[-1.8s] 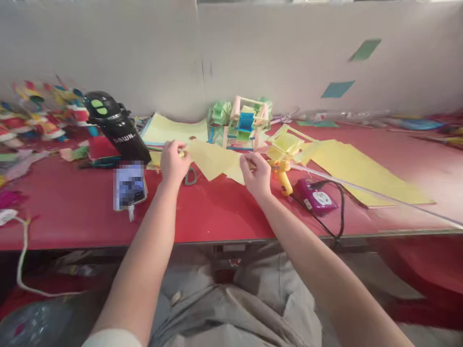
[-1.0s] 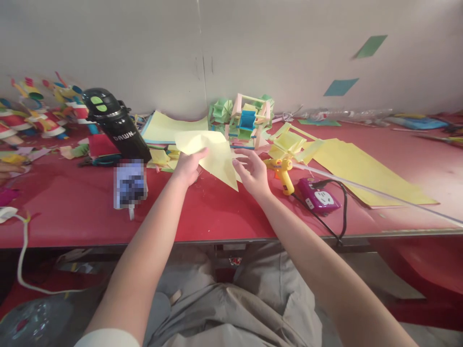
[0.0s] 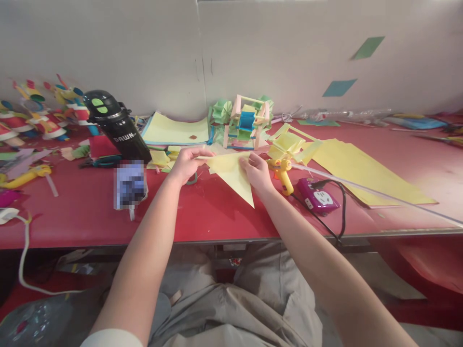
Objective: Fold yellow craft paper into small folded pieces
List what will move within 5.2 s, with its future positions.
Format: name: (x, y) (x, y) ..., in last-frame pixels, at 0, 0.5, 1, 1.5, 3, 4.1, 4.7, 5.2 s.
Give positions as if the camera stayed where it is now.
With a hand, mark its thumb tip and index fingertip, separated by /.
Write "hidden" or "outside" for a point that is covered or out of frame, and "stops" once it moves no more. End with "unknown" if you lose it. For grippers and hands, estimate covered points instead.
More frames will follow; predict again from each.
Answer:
pale yellow cut paper sheet: (231, 171) (231, 177) (227, 180) (224, 182) (225, 173) (223, 179) stops
left hand: (211, 159)/(212, 156) (217, 165)/(211, 171) (218, 168)/(215, 173) (221, 177)/(220, 176) (225, 163)/(220, 156) (228, 163)/(226, 161) stops
right hand: (238, 158)/(237, 156) (239, 166)/(233, 163) (229, 170)/(226, 164) (227, 171)/(228, 165) (231, 168)/(229, 166) stops

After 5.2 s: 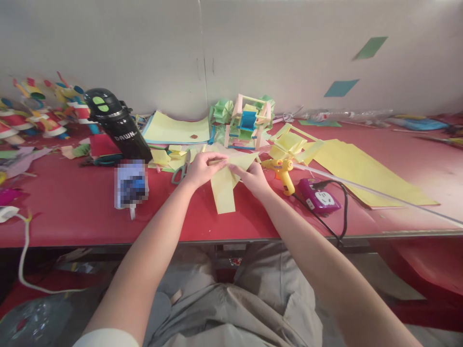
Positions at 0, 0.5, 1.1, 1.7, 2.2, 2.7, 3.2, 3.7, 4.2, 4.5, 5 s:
pale yellow cut paper sheet: (225, 178) (225, 179) (224, 180) (223, 177) (224, 177) (223, 177) (223, 179) (229, 171) (227, 169) (226, 171) (226, 174)
left hand: (229, 162)/(228, 160) (231, 162)/(227, 160) (231, 163)/(230, 159) (229, 160)/(226, 159) (230, 160)/(227, 159) (229, 160)/(226, 159) (231, 161)/(226, 161) (221, 154)/(219, 152) (220, 153)/(219, 150) (221, 154)/(220, 151) (226, 159)/(225, 155)
right hand: (230, 166)/(228, 163) (229, 167)/(227, 162) (229, 168)/(227, 161) (232, 163)/(228, 164) (231, 164)/(228, 165) (232, 164)/(228, 164) (230, 165)/(227, 165) (235, 160)/(235, 162) (235, 159)/(233, 160) (233, 161)/(233, 161) (232, 163)/(232, 160)

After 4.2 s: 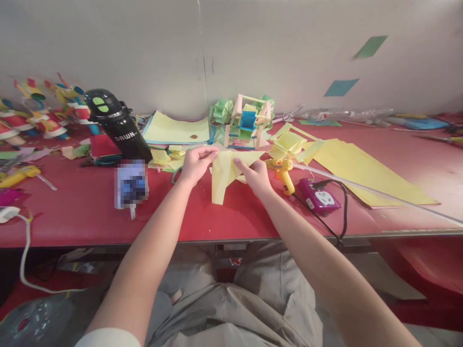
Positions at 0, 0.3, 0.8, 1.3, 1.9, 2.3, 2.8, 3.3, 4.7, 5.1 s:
pale yellow cut paper sheet: (226, 169) (226, 171) (226, 174) (226, 179) (224, 178) (224, 179) (225, 180) (227, 175) (226, 179) (225, 179)
left hand: (220, 153)/(219, 150) (221, 154)/(220, 151) (226, 159)/(225, 154) (230, 161)/(229, 157) (231, 162)/(231, 158) (229, 162)/(228, 159) (229, 164)/(228, 161) (224, 157)/(221, 154) (231, 163)/(231, 160) (230, 161)/(230, 159)
right hand: (235, 159)/(233, 160) (232, 161)/(233, 161) (232, 163)/(232, 160) (229, 165)/(230, 161) (231, 163)/(228, 163) (228, 166)/(228, 159) (227, 168)/(228, 164) (234, 162)/(235, 163) (230, 165)/(230, 163) (229, 166)/(229, 163)

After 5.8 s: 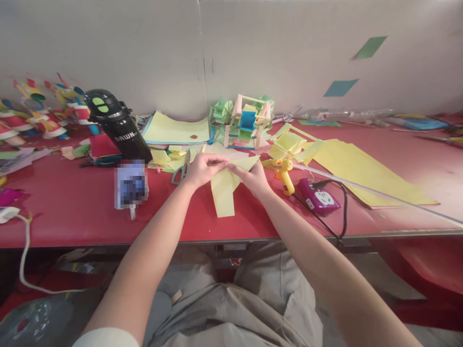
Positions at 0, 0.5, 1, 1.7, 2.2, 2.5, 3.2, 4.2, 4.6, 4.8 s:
pale yellow cut paper sheet: (225, 180) (228, 174) (232, 169) (237, 161) (237, 158) (228, 158) (227, 180) (228, 187) (227, 175) (227, 171)
left hand: (231, 164)/(230, 162) (225, 157)/(221, 155) (231, 157)/(227, 166) (231, 160)/(226, 169) (220, 161)/(218, 165) (207, 158)/(206, 164) (215, 163)/(215, 167) (221, 171)/(221, 172) (207, 168)/(207, 169) (201, 166)/(200, 168)
right hand: (230, 165)/(229, 161) (236, 161)/(237, 163) (241, 156)/(242, 160) (253, 149)/(249, 155) (255, 148)/(252, 149) (249, 153)/(246, 149) (226, 170)/(230, 174) (228, 169)/(226, 172) (234, 164)/(233, 168) (240, 160)/(237, 163)

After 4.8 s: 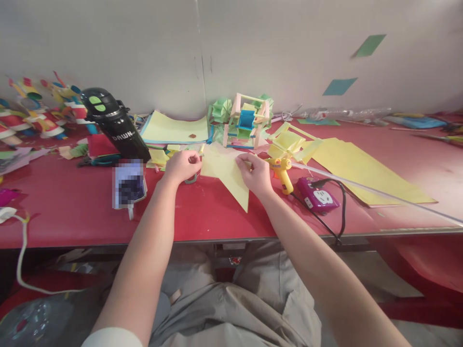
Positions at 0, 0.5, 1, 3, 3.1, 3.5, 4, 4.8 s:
pale yellow cut paper sheet: (226, 171) (225, 181) (224, 187) (217, 176) (217, 182) (218, 193) stops
left hand: (200, 165)/(199, 167) (213, 161)/(212, 164) (218, 164)/(218, 166) (209, 164)/(209, 149) unknown
right hand: (238, 159)/(236, 163) (230, 167)/(230, 170) (231, 173)/(229, 177) (234, 165)/(236, 155) (231, 168)/(234, 154) (230, 170)/(229, 163) (232, 176)/(228, 171) (234, 180)/(227, 176)

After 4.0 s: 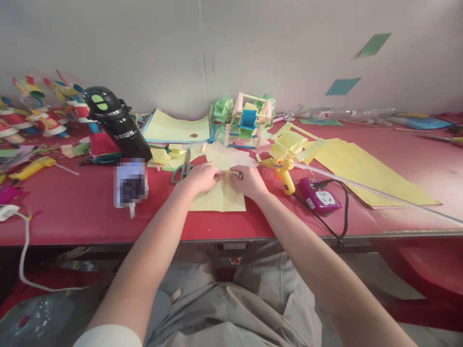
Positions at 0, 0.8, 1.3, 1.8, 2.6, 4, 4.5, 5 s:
right hand: (234, 176)/(229, 171) (235, 179)/(228, 176) (234, 178)/(228, 171) (234, 177)/(229, 171) (233, 179)/(227, 172) (227, 176)/(226, 169) (228, 182)/(223, 179) (230, 188)/(221, 183)

